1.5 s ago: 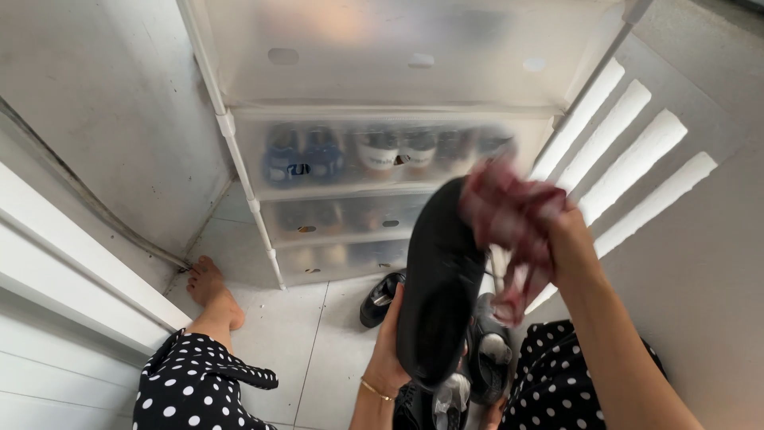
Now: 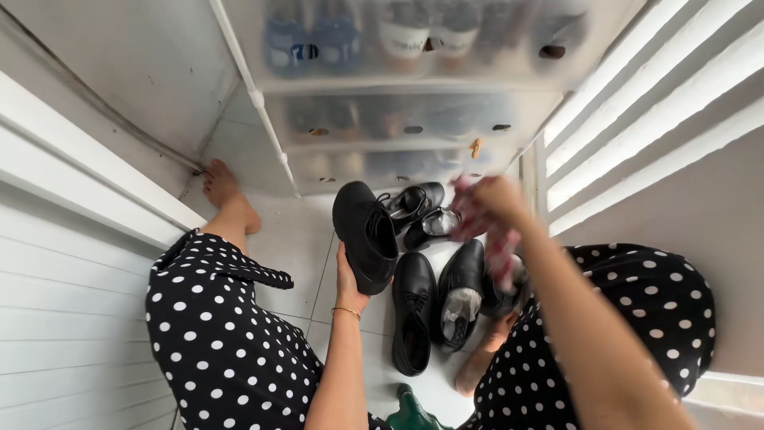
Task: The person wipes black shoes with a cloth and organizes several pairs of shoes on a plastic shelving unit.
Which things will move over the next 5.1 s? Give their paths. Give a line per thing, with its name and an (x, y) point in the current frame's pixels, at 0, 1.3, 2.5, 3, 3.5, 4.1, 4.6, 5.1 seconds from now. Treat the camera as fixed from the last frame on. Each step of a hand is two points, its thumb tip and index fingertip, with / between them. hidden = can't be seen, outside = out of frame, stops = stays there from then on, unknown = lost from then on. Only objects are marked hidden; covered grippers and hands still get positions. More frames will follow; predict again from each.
red and white checkered cloth: (483, 229) (510, 198) (481, 155) (469, 129) (512, 209) (459, 348) stops
black lace-up shoe: (365, 236) (326, 284) (326, 284) (326, 284) (326, 284) (326, 284) (340, 274) (388, 220)
black lace-up shoe: (413, 312) (452, 185) (433, 199) (434, 208) (405, 188) (400, 198) (475, 232) (483, 224)
left hand: (340, 241)/(367, 239) (415, 207)/(422, 186) (388, 221)/(424, 213) (391, 217)/(457, 221) (368, 215)/(422, 207) (356, 227)/(416, 220) (352, 288)/(319, 277) (358, 254)/(358, 229)
right hand: (468, 192)/(469, 200) (504, 185)/(499, 157) (497, 144)/(479, 160) (478, 143)/(475, 134) (527, 197)/(515, 197) (475, 219)/(439, 212) (520, 225)/(465, 209) (527, 213)/(468, 207)

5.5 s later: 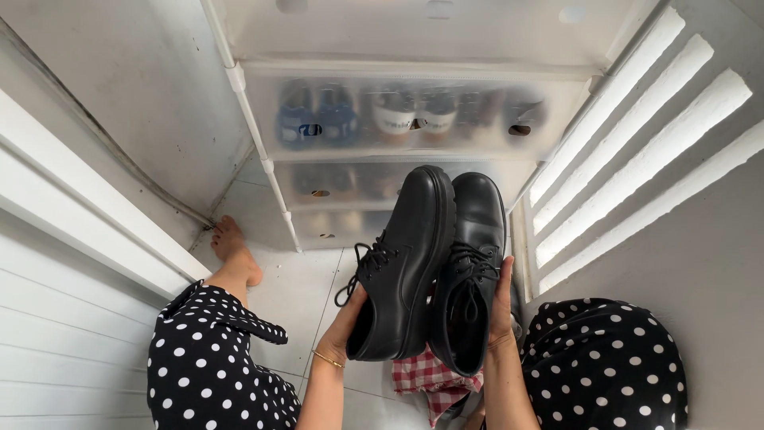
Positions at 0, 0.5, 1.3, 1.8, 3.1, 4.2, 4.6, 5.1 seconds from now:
black lace-up shoe: (403, 265) (413, 257) (356, 234) (315, 194) (362, 256) (374, 216) (446, 205) (445, 236)
black lace-up shoe: (470, 272) (478, 265) (473, 244) (558, 226) (430, 249) (446, 180) (506, 183) (502, 212)
translucent plastic shelf door: (432, 29) (432, 29) (432, 29) (432, 29) (432, 29) (432, 29) (432, 29) outside
left hand: (365, 280)/(387, 279) (384, 278)/(381, 243) (334, 257)/(339, 236) (363, 245)/(319, 215) (337, 276)/(371, 262) (367, 245)/(401, 238) (323, 100)/(323, 89) (324, 48)/(329, 46)
right hand: (513, 256)/(454, 255) (513, 262)/(458, 253) (501, 241)/(469, 237) (494, 249)/(549, 223) (457, 245)/(475, 218) (435, 247)/(472, 189) (501, 233)/(531, 199) (503, 260)/(524, 229)

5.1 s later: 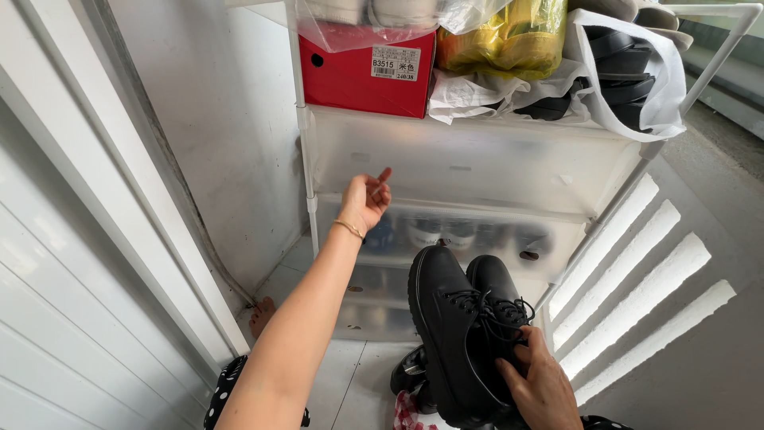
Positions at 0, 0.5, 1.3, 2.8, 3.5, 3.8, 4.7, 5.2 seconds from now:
black lace-up shoe: (454, 332) (444, 322) (465, 196) (399, 171) (353, 162) (351, 167) (349, 159) (347, 172)
black lace-up shoe: (501, 317) (501, 304) (519, 213) (520, 205) stops
translucent plastic shelf door: (463, 159) (475, 168) (479, 136) (482, 130) (483, 128) (484, 129) (486, 130) (477, 138)
left hand: (374, 181)/(377, 179) (363, 162)/(374, 170) (378, 100)/(394, 117) (422, 186)/(399, 153) (353, 179)/(336, 154) (318, 205)/(314, 182) (368, 180)/(345, 135) (547, 257)/(528, 193)
right hand: (501, 359)/(520, 334) (504, 348)/(524, 315) (509, 182)/(518, 170) (533, 118)/(536, 117) (532, 114)/(535, 114) (531, 115)/(535, 115) (538, 114)/(543, 115) (524, 123)/(530, 123)

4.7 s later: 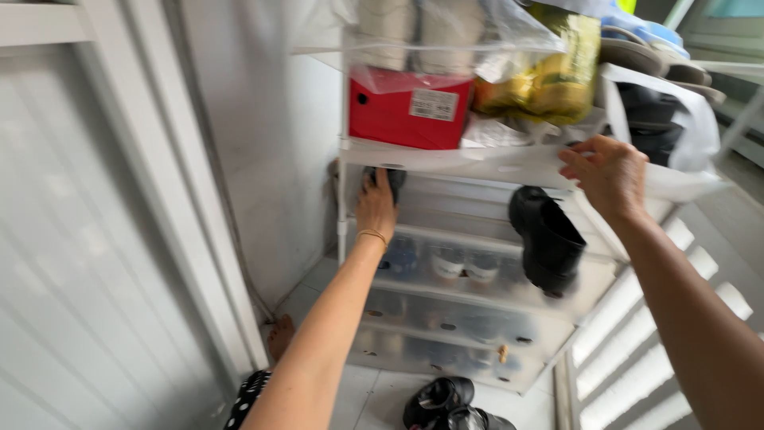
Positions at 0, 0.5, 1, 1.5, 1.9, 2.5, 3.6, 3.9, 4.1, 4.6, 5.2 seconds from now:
red and white checkered cloth: (440, 427) (440, 427) (440, 427) (440, 427) (440, 427) (440, 427) (440, 427) (440, 427) (440, 427) outside (516, 363)
black lace-up shoe: (383, 184) (379, 201) stops
black lace-up shoe: (547, 239) (542, 233) (506, 215) (425, 197) (422, 200) (423, 215) stops
black strap shoe with paper stuffing: (475, 422) (475, 422) (475, 422) (475, 422) (475, 422) (475, 422) (466, 418) (448, 409) (422, 386) (418, 369) (442, 418)
translucent plastic shelf door: (513, 165) (512, 171) (510, 168) (512, 171) (507, 174) (469, 236) stops
left hand: (397, 205)/(380, 163) (571, 290)/(553, 226) (522, 256)/(504, 211) (434, 219)/(417, 172) (422, 223)/(399, 184) (426, 304)/(434, 279) outside (413, 414)/(428, 426) (397, 378)/(417, 389) (396, 374)/(396, 356) (414, 419)/(421, 390)
right hand: (565, 153)/(569, 153) (551, 160)/(557, 161) (552, 160)/(558, 161) (554, 162)/(558, 164) (552, 168)/(557, 170) (522, 311)/(521, 302) (438, 429)/outside (449, 398)/(461, 412) (447, 407)/(448, 404) outside (472, 355)/(478, 358)

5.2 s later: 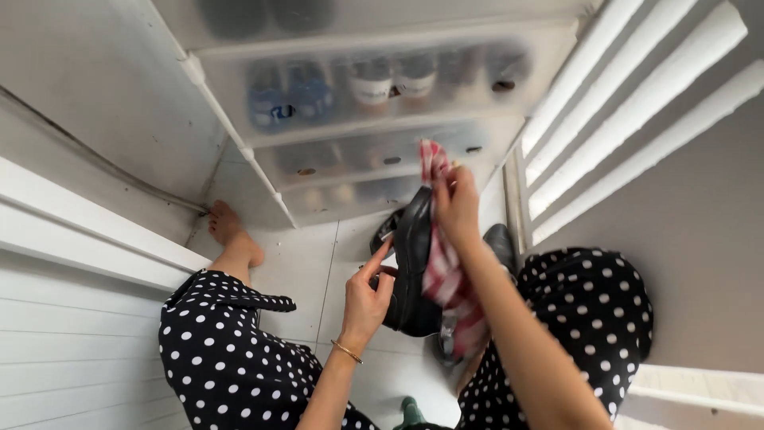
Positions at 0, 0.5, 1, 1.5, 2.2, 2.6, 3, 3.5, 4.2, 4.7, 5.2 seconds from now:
red and white checkered cloth: (449, 265) hidden (460, 289) (415, 264) (410, 264) (361, 286) hidden hidden hidden (405, 71) (428, 107)
black strap shoe with paper stuffing: (413, 263) (423, 277) (365, 270) (403, 319) stops
black strap shoe: (387, 232) (387, 232) (387, 232) (399, 212) (399, 219) (354, 213) (352, 219) (364, 263) (345, 157) (371, 71) (391, 152)
left hand: (384, 273)/(385, 244) (386, 277)/(401, 257) (361, 279)/(373, 273) (365, 303)/(362, 297) (371, 268)/(371, 260) (371, 225)/(380, 221) (367, 209)/(348, 198) (402, 239)/(381, 203) (392, 156)/(356, 120) (396, 114)/(358, 67) (409, 153)/(375, 101)
right hand: (433, 191)/(440, 193) (457, 203)/(455, 197) (467, 220)/(472, 222) (408, 240)/(416, 253) (436, 257)/(436, 267) (429, 243)/(421, 251) (455, 188)/(452, 172) (417, 174)/(423, 148) (420, 168)/(430, 130) (422, 139)/(425, 139) (442, 134)/(448, 132)

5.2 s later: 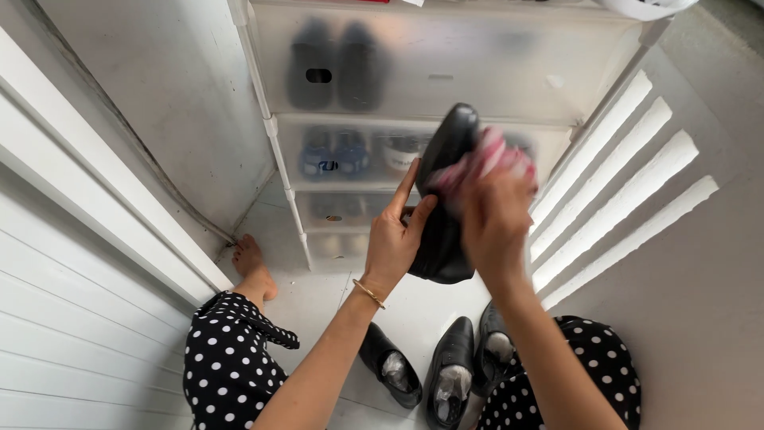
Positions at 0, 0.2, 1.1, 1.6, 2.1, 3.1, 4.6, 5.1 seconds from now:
red and white checkered cloth: (487, 167) (486, 201) (465, 262) (451, 296) (438, 266) (441, 271) (478, 258) (425, 276)
black strap shoe: (446, 191) (444, 206) (422, 279) (418, 288) (403, 261) (414, 289) (422, 297) (408, 303)
left hand: (432, 204)/(411, 160) (431, 222)/(417, 183) (407, 284)/(429, 293) (394, 269)/(434, 286) (382, 241)/(422, 254) (397, 267)/(426, 266) (400, 271)/(440, 299) (392, 270)/(429, 289)
right hand: (463, 192)/(468, 191) (453, 217)/(460, 215) (478, 238)/(472, 237) (457, 251)/(443, 261) (433, 277)/(431, 273) (445, 261)/(445, 250) (502, 241)/(490, 241) (438, 267)/(429, 257)

